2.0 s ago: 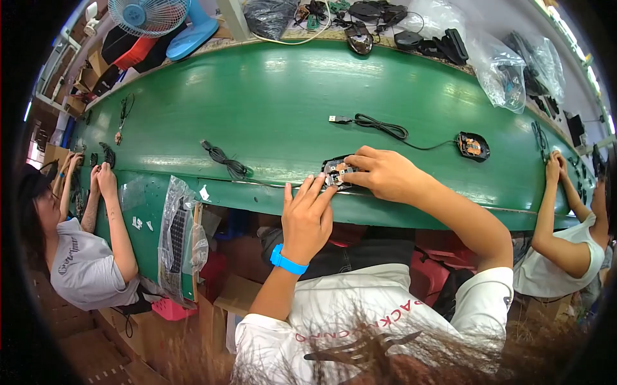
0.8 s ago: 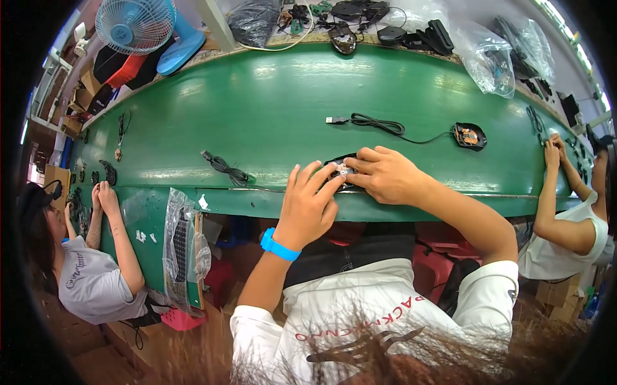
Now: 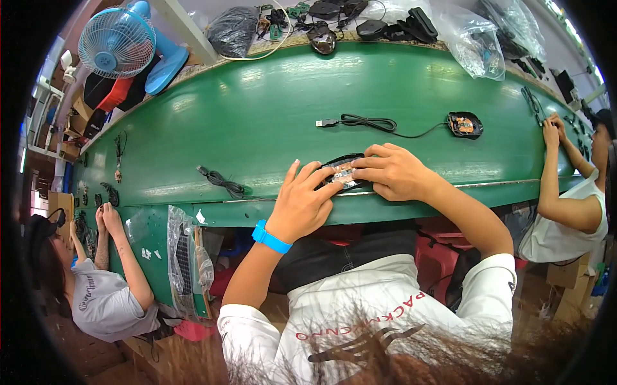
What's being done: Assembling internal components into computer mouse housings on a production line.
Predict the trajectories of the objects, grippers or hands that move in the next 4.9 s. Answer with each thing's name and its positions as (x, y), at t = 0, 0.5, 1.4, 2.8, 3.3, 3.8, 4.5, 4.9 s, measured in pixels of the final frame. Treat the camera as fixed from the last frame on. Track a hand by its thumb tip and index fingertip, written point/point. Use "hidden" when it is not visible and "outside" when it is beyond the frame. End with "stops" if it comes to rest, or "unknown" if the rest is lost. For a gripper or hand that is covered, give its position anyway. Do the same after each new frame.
black mouse base with fitted circuit board and cable: (347, 172) (349, 172) (351, 158) (372, 154) stops
black mouse bottom shell: (111, 194) (111, 194) (111, 194) (111, 194) (111, 194) (111, 194) (129, 190) (149, 170)
left hand: (322, 197)/(341, 183) (327, 195)/(345, 182) (329, 176)/(339, 168) (418, 227)/(416, 220) (422, 224)/(419, 218) (219, 166)/(218, 157) (139, 190)/(133, 191) (175, 167)/(167, 171)
right hand: (375, 185)/(353, 175) (377, 188)/(353, 178) (397, 133)/(388, 125) (489, 82)/(490, 81) (491, 73)/(492, 70) (467, 167)/(464, 162) (448, 191)/(447, 184) (440, 190)/(440, 183)

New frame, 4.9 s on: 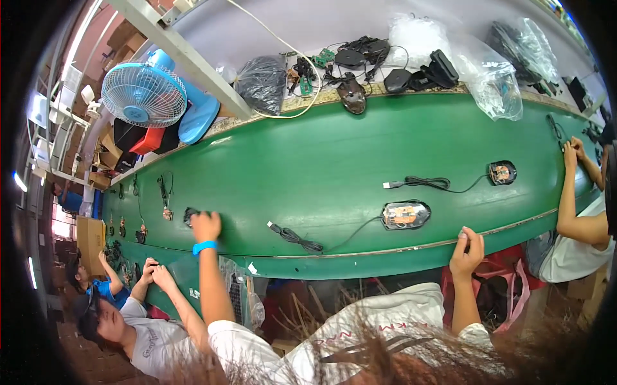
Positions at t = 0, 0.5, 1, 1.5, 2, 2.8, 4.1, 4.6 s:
black mouse bottom shell: (192, 218) (290, 174) (300, 182) (311, 178) (310, 187) (322, 185) (338, 181) (338, 181)
orange circuit board with USB cable: (167, 214) (167, 214) (167, 214) (167, 214) (167, 214) (167, 214) (211, 213) (222, 219)
left hand: (216, 212)/(206, 214) (320, 177)/(301, 157) (294, 192)/(288, 161) (319, 189)/(311, 158) (331, 198)/(323, 166) (332, 198)/(327, 175) (212, 208)/(213, 206) (219, 210)/(218, 200)
right hand: (464, 234)/(464, 228) (450, 218)/(451, 208) (451, 217)/(453, 213) (445, 196)/(444, 192) (334, 186)/(330, 184) (467, 223)/(464, 219) (458, 233)/(454, 229) (455, 234)/(452, 231)

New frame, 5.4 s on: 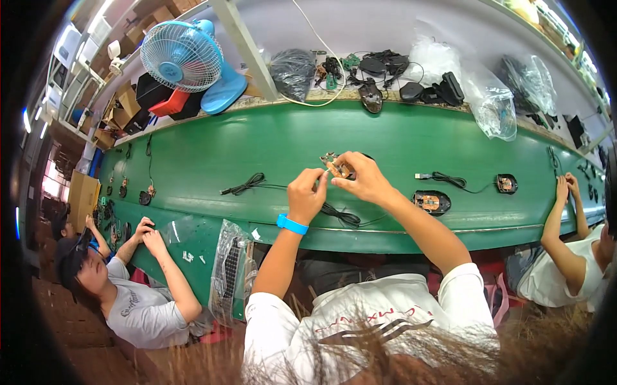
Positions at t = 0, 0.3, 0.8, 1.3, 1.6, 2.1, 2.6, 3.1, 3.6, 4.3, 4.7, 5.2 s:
black mouse bottom shell: (361, 164) (361, 164) (361, 164) (361, 164) (361, 164) (361, 164) (361, 164) (365, 163) (368, 163) (370, 166) (372, 166) (378, 166)
orange circuit board with USB cable: (336, 167) (347, 163) (365, 153) (363, 154) (359, 153) (348, 157) (365, 155) (371, 157) (368, 159) (367, 164) (370, 165) (378, 167)
left hand: (325, 175)/(322, 174) (335, 174)/(331, 169) (328, 171)/(327, 167) (334, 172)/(334, 169) (335, 173)/(335, 169) (339, 172)/(336, 171) (340, 171)/(337, 170) (355, 184)/(358, 170) (355, 188)/(361, 172) (354, 190)/(362, 177) (349, 191)/(363, 178) (358, 186)/(371, 175)
right hand: (336, 184)/(338, 163) (346, 177)/(348, 161) (368, 173)/(370, 161) (370, 177)/(372, 167) (366, 175)/(368, 165) (360, 178)/(361, 169) (377, 169)/(376, 162) (378, 168)/(374, 159) (377, 170)/(371, 161) (380, 177)/(367, 172) (383, 181)/(370, 172) (390, 183)/(380, 172)

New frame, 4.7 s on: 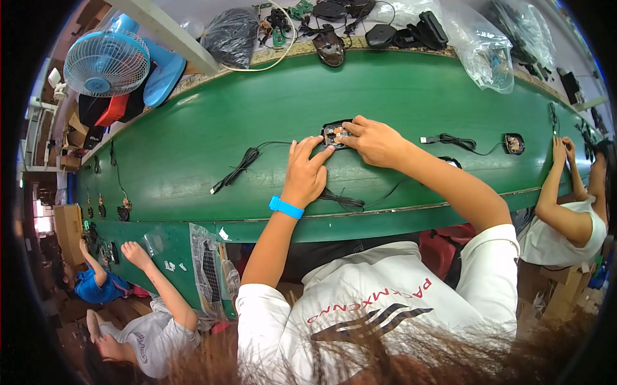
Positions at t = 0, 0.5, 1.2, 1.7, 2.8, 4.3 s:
black mouse bottom shell: (340, 135) (350, 134) (353, 134) (356, 134) (367, 132) (377, 135)
orange circuit board with USB cable: (337, 136) (345, 135) (346, 135) (353, 136) (360, 131) (372, 135)
left hand: (318, 165)/(333, 148) (328, 157)/(342, 142) (333, 157)/(344, 142) (336, 154)/(348, 142) (352, 147)/(356, 137) (300, 200)/(295, 197)
right hand: (358, 146)/(340, 138) (366, 149)/(352, 137) (367, 147)/(355, 133) (381, 151)/(361, 139) (399, 136)/(388, 128) (469, 77)/(471, 68)

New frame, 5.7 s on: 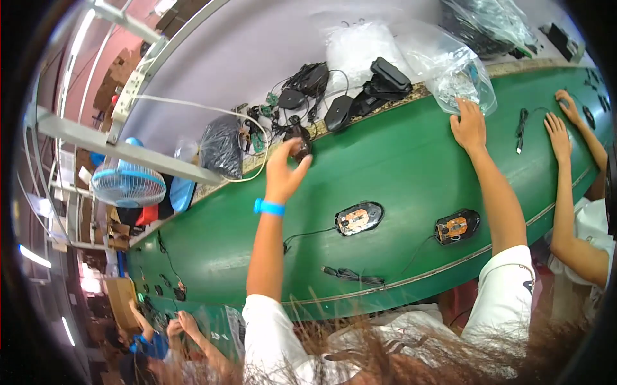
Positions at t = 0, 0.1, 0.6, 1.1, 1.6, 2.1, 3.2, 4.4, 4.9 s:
small green circuit board: (257, 143) (257, 143) (257, 143) (257, 143) (257, 143) hidden (204, 114) hidden hidden
black wired mouse: (338, 113) (338, 113) (336, 102) (323, 107) (326, 107) (322, 110) stops
left hand: (311, 160)/(301, 142) (332, 137)/(321, 119) (339, 113)/(335, 100) (376, 105)/(371, 91) (326, 119)/(324, 110) (243, 117)/(240, 116) (209, 118)/(203, 115) (262, 202)/(259, 197) (286, 262)/(285, 260)

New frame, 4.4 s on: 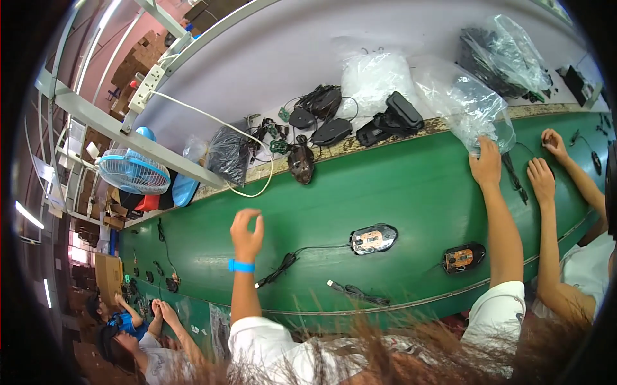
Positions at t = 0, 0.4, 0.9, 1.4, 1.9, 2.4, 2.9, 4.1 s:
left hand: (262, 214)/(259, 209) (277, 276)/(276, 274) (301, 310)/(302, 310) stops
right hand: (478, 154)/(483, 138) (477, 153)/(482, 137) (480, 153)/(487, 137) (485, 153)/(494, 138) (487, 153)/(495, 138) (489, 153)/(497, 138) stops

